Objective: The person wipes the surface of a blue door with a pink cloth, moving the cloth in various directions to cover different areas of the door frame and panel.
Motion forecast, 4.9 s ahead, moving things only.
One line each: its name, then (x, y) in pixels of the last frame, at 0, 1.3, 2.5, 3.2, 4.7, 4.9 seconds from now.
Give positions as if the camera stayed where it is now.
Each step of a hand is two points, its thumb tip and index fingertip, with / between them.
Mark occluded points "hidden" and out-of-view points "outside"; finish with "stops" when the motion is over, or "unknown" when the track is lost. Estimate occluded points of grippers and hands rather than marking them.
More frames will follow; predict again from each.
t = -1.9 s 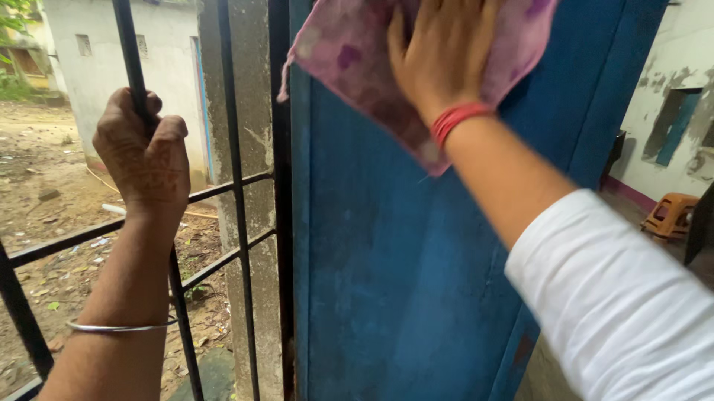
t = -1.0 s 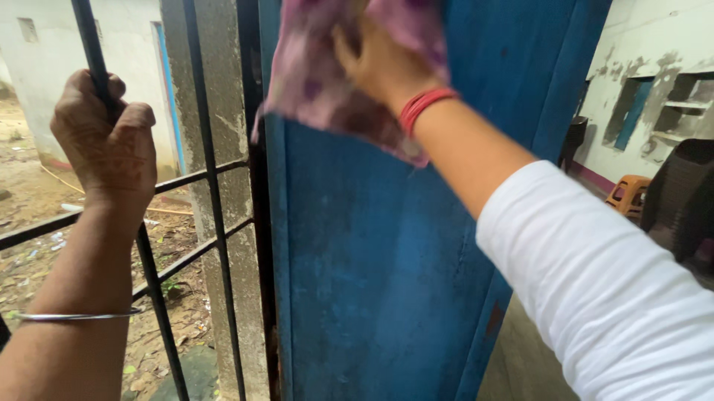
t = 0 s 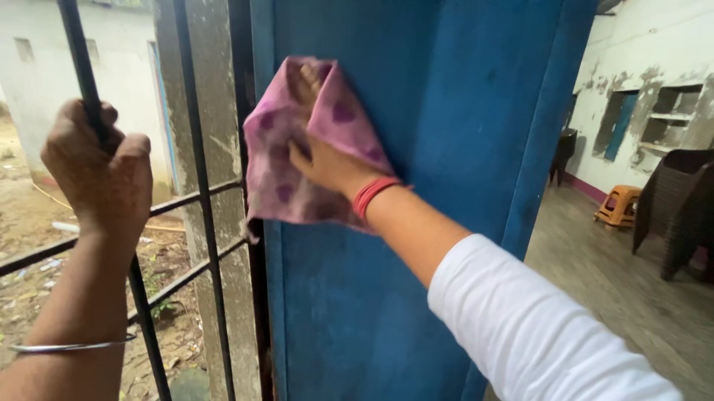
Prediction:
pink cloth with purple hearts: (312, 150) (325, 117) (303, 179) (334, 138) (307, 139) (327, 74)
right hand: (284, 148)/(293, 132) (299, 117)/(309, 98) (286, 164)/(289, 133) (317, 121)/(341, 91) (284, 124)/(282, 90) (310, 61)/(316, 33)

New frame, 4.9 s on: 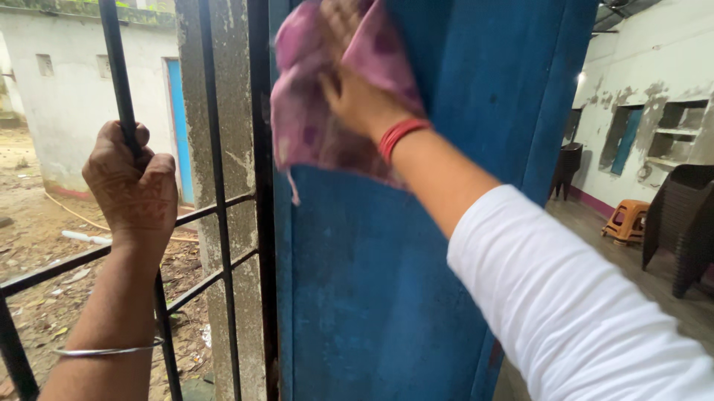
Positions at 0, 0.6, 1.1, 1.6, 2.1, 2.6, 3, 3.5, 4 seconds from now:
pink cloth with purple hearts: (340, 95) (323, 189) (337, 148) (363, 140) (313, 162) (382, 84) (321, 177) (323, 162) (418, 119)
left hand: (153, 161)/(150, 150) (142, 159)/(148, 140) (143, 161)/(143, 148) (137, 166)/(142, 150) (142, 162)/(144, 150) (148, 161)/(144, 146) (145, 150)/(141, 136) stops
right hand: (326, 83)/(331, 56) (309, 168)/(323, 123) (315, 125)/(323, 102) (351, 109)/(372, 85) (291, 155)/(286, 98) (364, 46)/(386, 45) (292, 171)/(302, 106) (306, 159)/(295, 87) (381, 88)/(443, 52)

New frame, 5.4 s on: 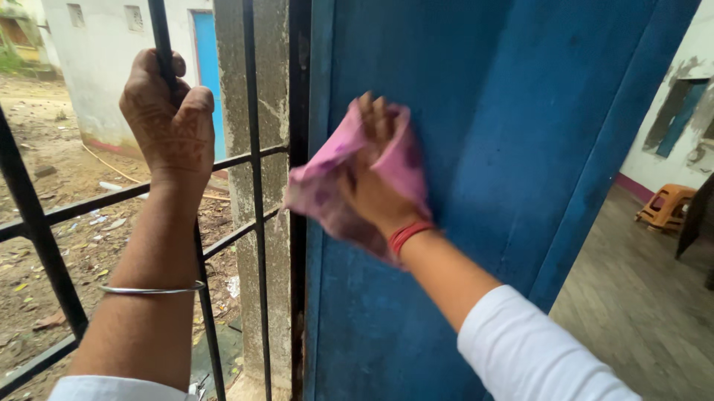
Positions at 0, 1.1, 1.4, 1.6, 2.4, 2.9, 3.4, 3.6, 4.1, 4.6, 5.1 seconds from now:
pink cloth with purple hearts: (363, 180) (420, 102) (356, 194) (357, 179) (397, 128) (375, 122) (440, 37) (401, 100) (374, 158) (400, 39) (355, 137)
left hand: (193, 95)/(188, 80) (188, 106)/(187, 86) (187, 109)/(187, 84) (193, 104)/(189, 86) (197, 92)/(192, 84) (194, 100)/(192, 83) (198, 102)/(187, 84) (201, 100)/(187, 83) (198, 101)/(190, 82) (188, 90)/(192, 82) (199, 95)/(195, 77)
right hand: (341, 156)/(363, 113) (402, 78)/(439, 42) (338, 164)/(354, 113) (336, 166)/(344, 106) (377, 106)/(394, 58) (358, 107)/(352, 45) (426, 7)/outside (384, 76)/(416, 19) (356, 145)/(369, 89) (399, 6)/outside (342, 114)/(357, 56)

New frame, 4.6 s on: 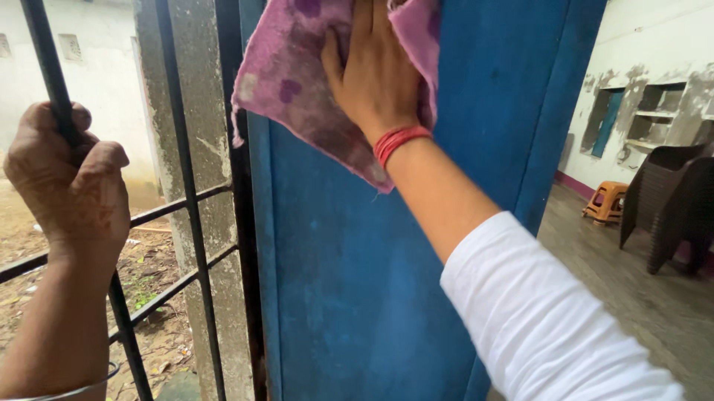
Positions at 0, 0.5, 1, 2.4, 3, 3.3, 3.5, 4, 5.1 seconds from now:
pink cloth with purple hearts: (335, 72) (296, 174) (327, 207) (385, 217) (427, 86) (393, 170) (367, 238) (430, 160) (371, 301)
left hand: (85, 136)/(91, 126) (102, 140)/(94, 121) (91, 141)/(88, 127) (119, 144)/(101, 124) (105, 150)/(96, 131) (101, 146)/(85, 122) (97, 146)/(83, 120) (68, 135)/(55, 112) (68, 142)/(56, 115)
right hand: (329, 39)/outside (279, 151)/(290, 90) (302, 194)/(306, 124) (355, 217)/(339, 155) (419, 41)/(458, 12) (381, 144)/(412, 91) (352, 219)/(355, 169) (404, 134)/(397, 80) (346, 300)/(312, 255)

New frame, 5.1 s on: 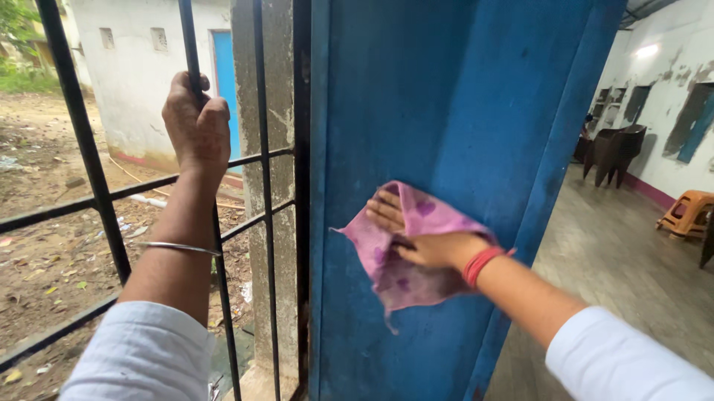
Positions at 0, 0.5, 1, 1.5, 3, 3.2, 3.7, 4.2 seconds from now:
pink cloth with purple hearts: (415, 245) (397, 133) (338, 250) (344, 249) (287, 225) (286, 226) (291, 224) (284, 221)
left hand: (212, 104)/(207, 85) (213, 104)/(211, 91) (218, 106)/(217, 93) (221, 110)/(221, 95) (227, 107)/(223, 94) (226, 111)/(225, 96) (228, 112)/(223, 94) (214, 109)/(208, 91)
right hand: (395, 243)/(370, 204) (379, 123)/(393, 64) (321, 246)/(322, 211) (347, 218)/(324, 204) (284, 213)/(278, 200) (289, 216)/(281, 203) (294, 211)/(290, 201) (280, 205)/(286, 202)

